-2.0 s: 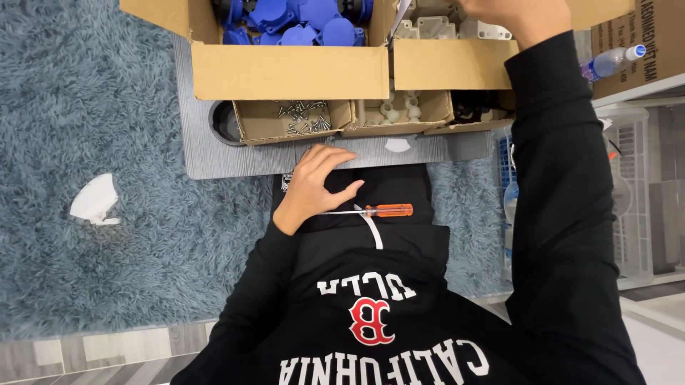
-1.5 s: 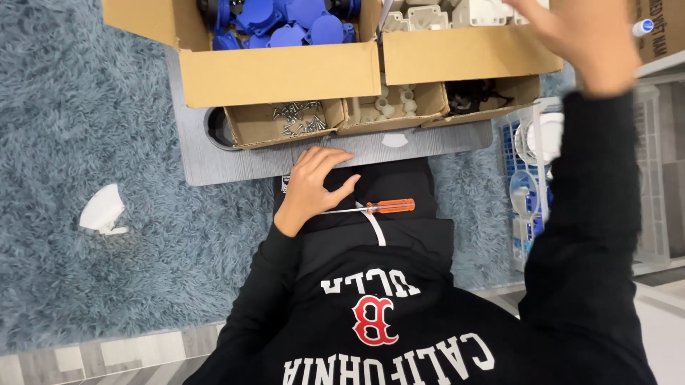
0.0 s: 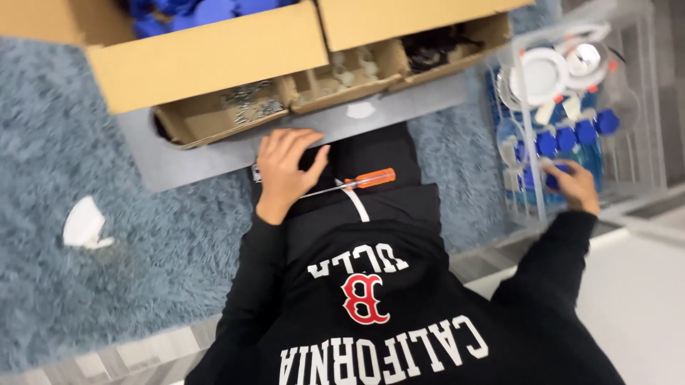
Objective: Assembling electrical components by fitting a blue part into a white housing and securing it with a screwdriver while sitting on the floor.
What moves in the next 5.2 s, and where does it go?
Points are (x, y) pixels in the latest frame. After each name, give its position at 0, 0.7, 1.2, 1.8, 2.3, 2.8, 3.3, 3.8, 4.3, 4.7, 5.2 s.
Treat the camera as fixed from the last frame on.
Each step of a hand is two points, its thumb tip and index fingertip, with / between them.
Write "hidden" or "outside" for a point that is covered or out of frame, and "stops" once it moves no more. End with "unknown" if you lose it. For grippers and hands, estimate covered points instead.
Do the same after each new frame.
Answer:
white socket housing with blue cap: (554, 178) (381, 142) (314, 147) stops
left hand: (323, 145)/(319, 135) (323, 159)/(318, 137) (307, 149)/(309, 130) (319, 142)/(305, 134) (315, 143)/(310, 130) (311, 147)/(312, 130) (316, 151)/(312, 128) (325, 147)/(297, 143) (313, 146)/(305, 133) (310, 151)/(314, 130) (319, 150)/(305, 135)
right hand: (547, 167)/(551, 163) (373, 169)/(379, 125) (319, 164)/(313, 129) (319, 158)/(312, 126) stops

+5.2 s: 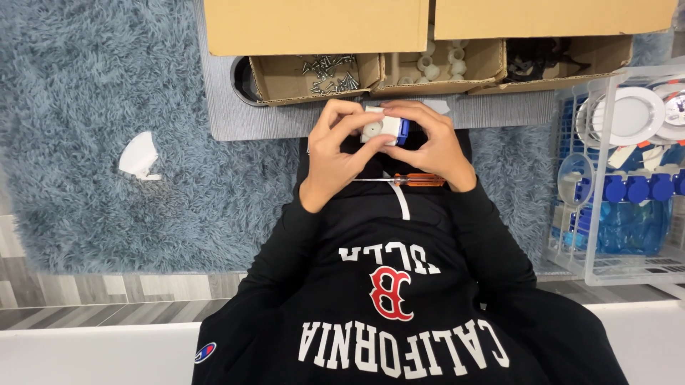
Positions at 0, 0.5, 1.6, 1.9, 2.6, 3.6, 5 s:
orange-handled screwdriver: (399, 180) (399, 180) (399, 180) (399, 180) (399, 180) (397, 180) (486, 147)
small white plastic cable gland: (372, 130) (353, 118) (349, 108) (330, 116) (405, 70) hidden hidden
left hand: (390, 135)/(382, 117) (337, 115)/(365, 101) (333, 108)/(348, 90) (305, 103)/(337, 103) (414, 86)/(402, 84) (402, 141)/(395, 113) (404, 139)/(393, 112)
right hand: (380, 143)/(385, 111) (380, 146)/(386, 112) (381, 146)/(386, 112) (380, 146)/(384, 114) (383, 151)/(387, 114) (423, 186)/(420, 173) (534, 152)/(535, 142)

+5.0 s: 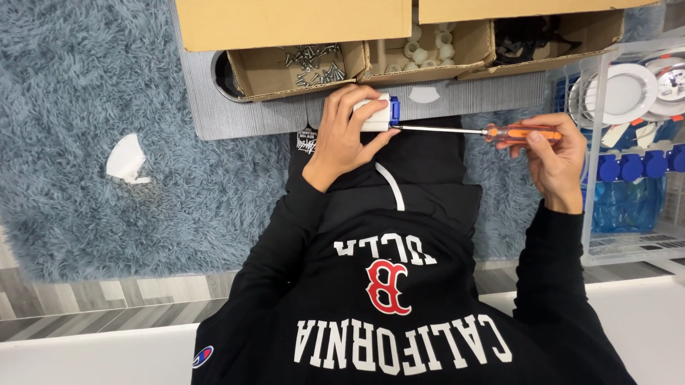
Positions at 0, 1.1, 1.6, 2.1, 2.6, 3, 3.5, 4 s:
right hand: (530, 134)/(531, 124) (514, 124)/(500, 121) (507, 147)/(522, 125) (515, 129)/(519, 113) (513, 122)/(510, 120) (510, 141)/(520, 111) (519, 137)/(532, 116) (521, 134)/(527, 117)

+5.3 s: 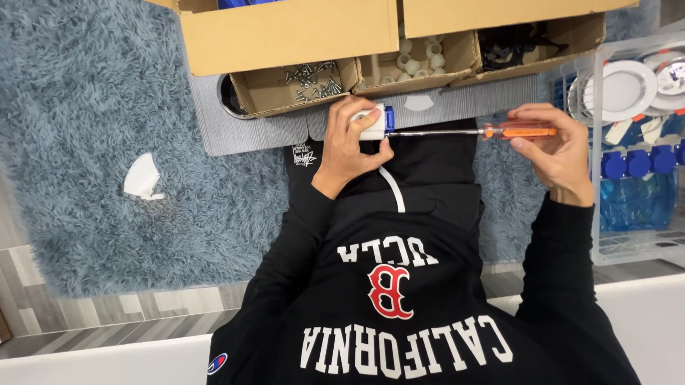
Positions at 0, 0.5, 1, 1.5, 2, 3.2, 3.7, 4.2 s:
orange-handled screwdriver: (476, 132) (476, 133) (478, 133) (485, 132) (495, 128) (489, 131) (480, 137) (477, 141)
left hand: (384, 135)/(376, 111) (384, 135)/(376, 110) (384, 134)/(374, 110) (387, 130)/(375, 107) (340, 108)/(343, 108) (372, 142)/(380, 120) (373, 141)/(380, 121) (395, 147)/(387, 114)
right hand: (513, 145)/(521, 119) (513, 146)/(525, 123) (520, 126)/(509, 116) (522, 143)/(530, 129) (543, 142)/(549, 126) (550, 132)/(550, 125) (535, 136)/(535, 128) (534, 124)/(514, 132)

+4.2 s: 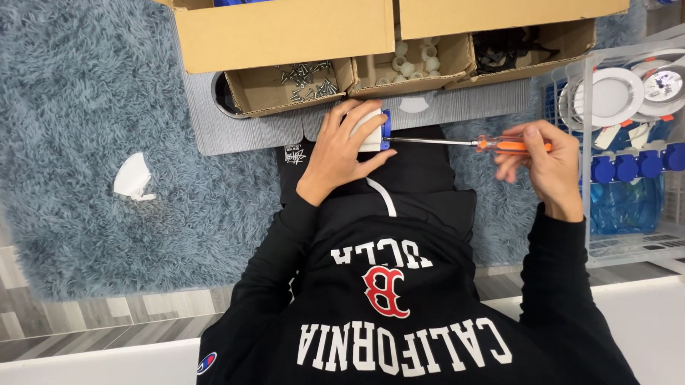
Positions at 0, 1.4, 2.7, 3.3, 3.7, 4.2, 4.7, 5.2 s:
right hand: (527, 126)/(507, 135) (511, 137)/(509, 133) (509, 141)/(510, 134) (509, 144)/(510, 135) (512, 130)/(495, 135) (497, 157)/(504, 129) (502, 162)/(514, 134) (507, 157)/(518, 140)

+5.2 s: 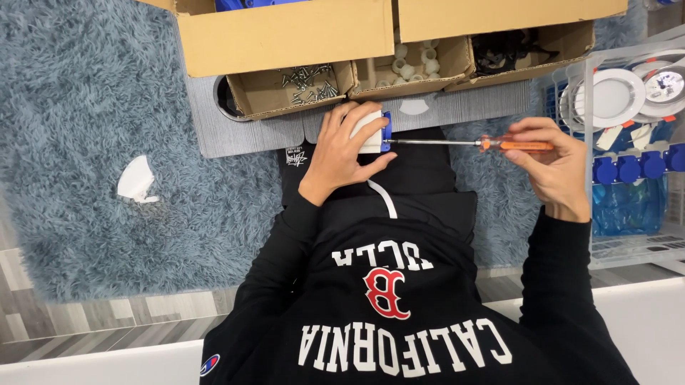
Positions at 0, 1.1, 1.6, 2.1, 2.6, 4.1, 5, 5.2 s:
left hand: (392, 151)/(385, 118) (383, 140)/(383, 118) (364, 128)/(367, 124) (314, 90)/(299, 81) (380, 155)/(374, 104) (382, 143)/(384, 125) (377, 146)/(388, 129) (376, 146)/(388, 128)
right hand: (507, 157)/(518, 141) (511, 155)/(514, 138) (521, 154)/(523, 137) (526, 152)/(527, 136) (532, 142)/(530, 130) (524, 143)/(522, 134) (502, 158)/(515, 143) (504, 160)/(508, 134)

